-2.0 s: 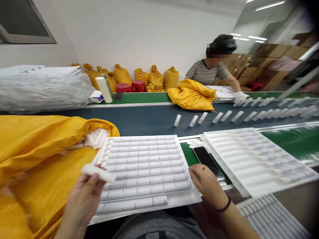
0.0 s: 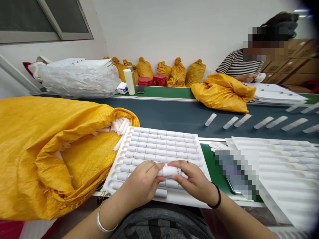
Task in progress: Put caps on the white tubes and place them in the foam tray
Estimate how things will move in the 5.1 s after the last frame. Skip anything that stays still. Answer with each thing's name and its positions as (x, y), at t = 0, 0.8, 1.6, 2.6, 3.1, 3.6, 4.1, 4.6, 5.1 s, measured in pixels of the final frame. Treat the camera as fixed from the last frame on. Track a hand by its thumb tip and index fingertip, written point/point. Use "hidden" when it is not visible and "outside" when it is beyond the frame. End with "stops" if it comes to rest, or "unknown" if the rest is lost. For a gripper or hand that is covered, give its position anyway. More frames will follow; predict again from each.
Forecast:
plain white tube: (159, 171) (204, 120) stops
white printed cap: (171, 171) (200, 125) stops
plain white tube: hidden hidden hidden hidden (145, 145) (194, 120) stops
white printed cap: (160, 193) (160, 193) (158, 165) (147, 156) (158, 145) (189, 126) stops
white printed cap: (145, 190) (145, 190) (145, 190) (145, 190) (145, 190) (145, 190) (146, 179) (148, 160) (145, 159)
left hand: (163, 179)/(169, 166) (116, 145)/(118, 143) (133, 161)/(127, 145) (143, 167)/(148, 155) (138, 164)/(137, 144) (103, 132)/(100, 137) (122, 151)/(118, 143) (136, 170)/(140, 161) (133, 167)/(137, 157)
right hand: (170, 178)/(166, 169) (183, 146)/(185, 152) (162, 170)/(159, 163) (163, 160)/(159, 152) (165, 147)/(166, 144) (196, 128)/(202, 133) (146, 192)/(142, 189) (157, 164)/(146, 154) (155, 163)/(150, 152)

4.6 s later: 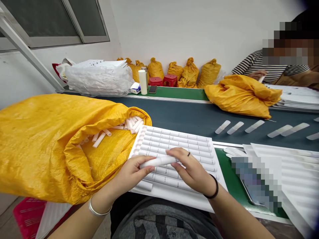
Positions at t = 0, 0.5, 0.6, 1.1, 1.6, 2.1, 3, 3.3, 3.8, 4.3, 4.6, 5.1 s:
plain white tube: hidden hidden hidden hidden (214, 134) (239, 127) stops
white printed cap: (168, 159) (169, 157) (168, 157) (165, 164) (199, 148) (233, 132) stops
plain white tube: hidden hidden hidden hidden (102, 141) (120, 141) (123, 158) (134, 155) (187, 123) (223, 124) stops
white printed cap: (145, 186) (145, 186) (145, 186) (145, 186) (145, 186) (147, 179) (155, 156) (154, 157) (197, 132) (218, 130) stops
plain white tube: hidden hidden hidden hidden hidden hidden hidden hidden hidden hidden (130, 145) (157, 152)
white printed cap: hidden hidden hidden hidden hidden hidden hidden hidden (214, 193) (214, 193) (214, 193) (223, 184)
left hand: (154, 168)/(157, 160) (151, 165)/(155, 155) (150, 165)/(154, 155) (156, 169)/(163, 157) (107, 142)/(105, 140) (128, 146)/(124, 136) (143, 164)/(148, 153) (147, 166)/(155, 152) (124, 133)/(124, 129) unknown
right hand: (175, 164)/(165, 153) (172, 163)/(167, 152) (172, 162)/(167, 153) (164, 169)/(162, 162) unknown

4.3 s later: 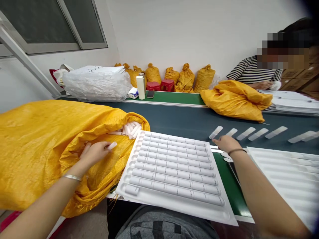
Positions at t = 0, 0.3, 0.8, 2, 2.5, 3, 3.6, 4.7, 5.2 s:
plain white tube: hidden (129, 152) (156, 160) (159, 174) (215, 129) (247, 133) stops
white printed cap: (214, 199) (214, 199) (222, 191) (175, 171) (210, 132) (241, 138) stops
plain white tube: hidden hidden hidden hidden hidden (112, 150) (111, 168) (132, 185) (201, 129)
white printed cap: (132, 190) (132, 190) (132, 190) (132, 190) (132, 190) (132, 190) (144, 170) (149, 178) (206, 131)
right hand: (212, 143)/(217, 149) (218, 203)/(211, 198) (218, 194)/(217, 185) (179, 171)/(174, 163) (202, 129)/(203, 130) unknown

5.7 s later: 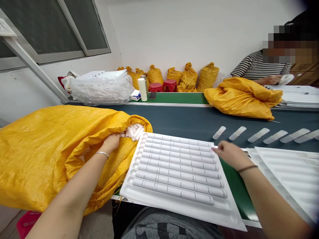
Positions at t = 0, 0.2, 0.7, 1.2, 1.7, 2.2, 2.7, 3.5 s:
plain white tube: hidden hidden (148, 154) (170, 178) (171, 172) (201, 136) (222, 131) (222, 131)
white printed cap: (204, 199) (203, 198) (207, 189) (182, 170) (180, 171) (207, 137) (217, 136) (217, 136)
white printed cap: (188, 195) (188, 195) (188, 195) (188, 195) (188, 195) (188, 195) (188, 195) (188, 168)
left hand: (124, 138)/(123, 134) (125, 136)/(124, 133) (147, 154)/(147, 149) (164, 175)/(169, 164) (164, 173)/(174, 160) (145, 138)/(147, 131) unknown
right hand: (212, 148)/(220, 154) (208, 198)/(203, 196) (204, 192)/(201, 184) (188, 175)/(178, 166) (181, 169)/(175, 164) (198, 140)/(199, 138) (208, 151)/(210, 150) (195, 172)/(189, 164)

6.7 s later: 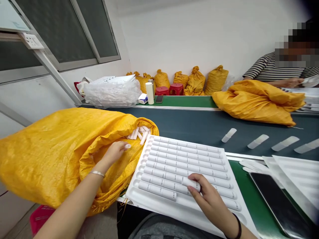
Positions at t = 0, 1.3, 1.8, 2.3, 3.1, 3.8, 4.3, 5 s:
plain white tube: (127, 146) (181, 177) (228, 134) (244, 136) stops
white printed cap: (191, 184) (190, 179) (223, 140) (238, 142) stops
plain white tube: hidden hidden hidden (139, 147) (165, 173) (170, 175) (172, 176) (231, 132)
white printed cap: hidden hidden (168, 194) (168, 194) (189, 175) (187, 175) (185, 176) (226, 138)
left hand: (128, 148)/(129, 147) (171, 187)/(178, 171) (143, 134)/(141, 129) (141, 137)/(139, 138) (167, 177)/(164, 167) (166, 183)/(172, 170) (167, 182)/(177, 171) (136, 149)/(137, 146)
right hand: (191, 185)/(188, 176) (179, 186)/(177, 181) (221, 142)/(225, 144) (174, 201)/(170, 196) (192, 177)/(187, 171) (194, 180)/(187, 169) (188, 179)/(182, 173) (223, 135)/(226, 134)

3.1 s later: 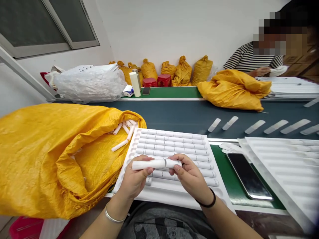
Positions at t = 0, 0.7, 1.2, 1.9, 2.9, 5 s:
plain white tube: (148, 165) (154, 166) (156, 167) (212, 120) (221, 121) (221, 121)
white printed cap: (173, 163) (171, 164) (169, 165) (208, 125) (216, 127) (216, 127)
plain white tube: hidden hidden hidden hidden (161, 157) (213, 121)
white printed cap: hidden hidden hidden hidden (198, 166) (208, 127)
left hand: (152, 168)/(149, 160) (152, 174)/(157, 161) (152, 173)/(161, 161) (123, 144)/(124, 141) (161, 156)/(156, 146) (129, 135)/(129, 134)
right hand: (175, 166)/(171, 160) (177, 168)/(171, 158) (172, 167)/(167, 162) (206, 123)/(208, 122) (200, 167)/(192, 160) (210, 133)/(211, 134)

